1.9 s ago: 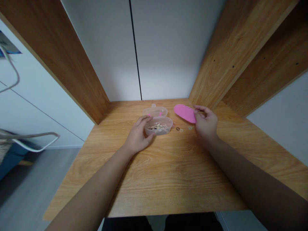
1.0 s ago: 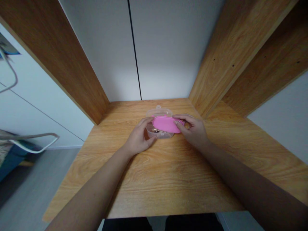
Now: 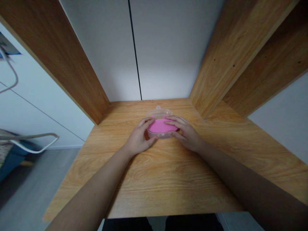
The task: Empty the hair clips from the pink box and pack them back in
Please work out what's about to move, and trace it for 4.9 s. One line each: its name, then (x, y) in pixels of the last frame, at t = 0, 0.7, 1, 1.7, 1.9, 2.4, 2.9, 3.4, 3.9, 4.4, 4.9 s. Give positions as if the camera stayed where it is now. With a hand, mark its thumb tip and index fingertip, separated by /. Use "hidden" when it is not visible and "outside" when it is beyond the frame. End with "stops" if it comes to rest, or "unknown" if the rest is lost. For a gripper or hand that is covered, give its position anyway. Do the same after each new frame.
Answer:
right hand: (168, 131)/(163, 123) (166, 137)/(162, 121) (167, 137)/(161, 120) (167, 136)/(161, 121) (167, 135)/(162, 119) (176, 120)/(174, 122) (174, 122)/(181, 132) (165, 133)/(163, 118) (165, 136)/(161, 119) (165, 136)/(161, 119) (182, 119)/(177, 113)

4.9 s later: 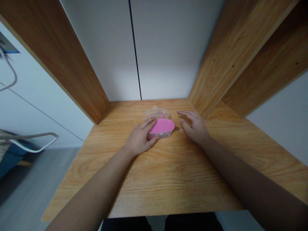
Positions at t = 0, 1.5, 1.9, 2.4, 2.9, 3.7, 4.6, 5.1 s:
small black hair tie: (178, 128) (178, 128) (178, 128) hidden hidden (178, 122) (166, 127) (165, 126)
right hand: (181, 119)/(177, 113) (175, 126)/(174, 127) (176, 121)/(176, 120) (172, 126)/(171, 126) (175, 123)/(172, 122) (179, 122)/(177, 122) (166, 127)/(163, 127) (167, 127)/(162, 126)

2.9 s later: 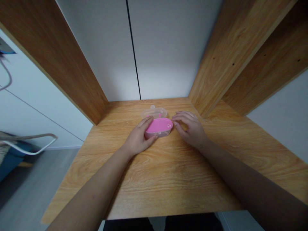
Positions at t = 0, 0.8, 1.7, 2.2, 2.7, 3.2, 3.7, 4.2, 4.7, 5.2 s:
small black hair tie: hidden (177, 121) (166, 127) stops
small pale hair tie: (181, 130) (181, 130) (181, 130) (181, 130) (181, 130) (181, 130) (181, 130) (180, 130) (179, 122) (169, 121)
right hand: (175, 123)/(172, 121) (178, 121)/(177, 121) (166, 127)/(163, 127) (167, 126)/(162, 126) (166, 130)/(163, 129) (166, 132)/(161, 131) (186, 117)/(181, 115) (181, 128)/(181, 128) (181, 120)/(179, 122) (171, 122)/(170, 120)

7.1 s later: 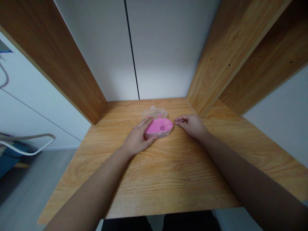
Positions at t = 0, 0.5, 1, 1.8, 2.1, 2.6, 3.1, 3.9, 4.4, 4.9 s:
small pale blue hair tie: hidden (187, 126) (183, 123) (176, 127) (175, 128) (175, 126) (174, 125) (174, 120) (171, 119) (163, 122)
right hand: (177, 123)/(175, 122) (192, 121)/(191, 122) (185, 122)/(186, 125) (178, 124)/(179, 127) (178, 125)/(179, 128) (178, 123)/(177, 125) (175, 126)/(175, 126) (176, 119)/(175, 117) (173, 120)/(173, 119) (165, 122)/(165, 120)

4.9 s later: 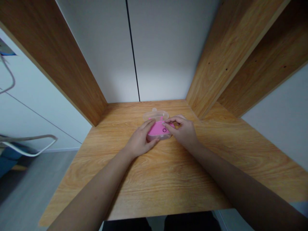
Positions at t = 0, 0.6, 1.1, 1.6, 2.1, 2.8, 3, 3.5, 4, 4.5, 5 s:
left hand: (158, 139)/(157, 121) (159, 140)/(157, 121) (159, 140)/(157, 121) (159, 140)/(158, 121) (158, 140)/(156, 117) (158, 139)/(139, 111) (158, 139)/(139, 111) (157, 139)/(155, 118) (159, 140)/(155, 121) stops
right hand: (165, 124)/(165, 122) (166, 123)/(165, 120) (169, 126)/(165, 128) (169, 127)/(168, 131) (171, 120)/(170, 113) (173, 120)/(173, 109) (176, 120)/(172, 111) (166, 129)/(163, 120) (162, 138)/(160, 124) (162, 139)/(161, 125) (163, 136)/(160, 126)

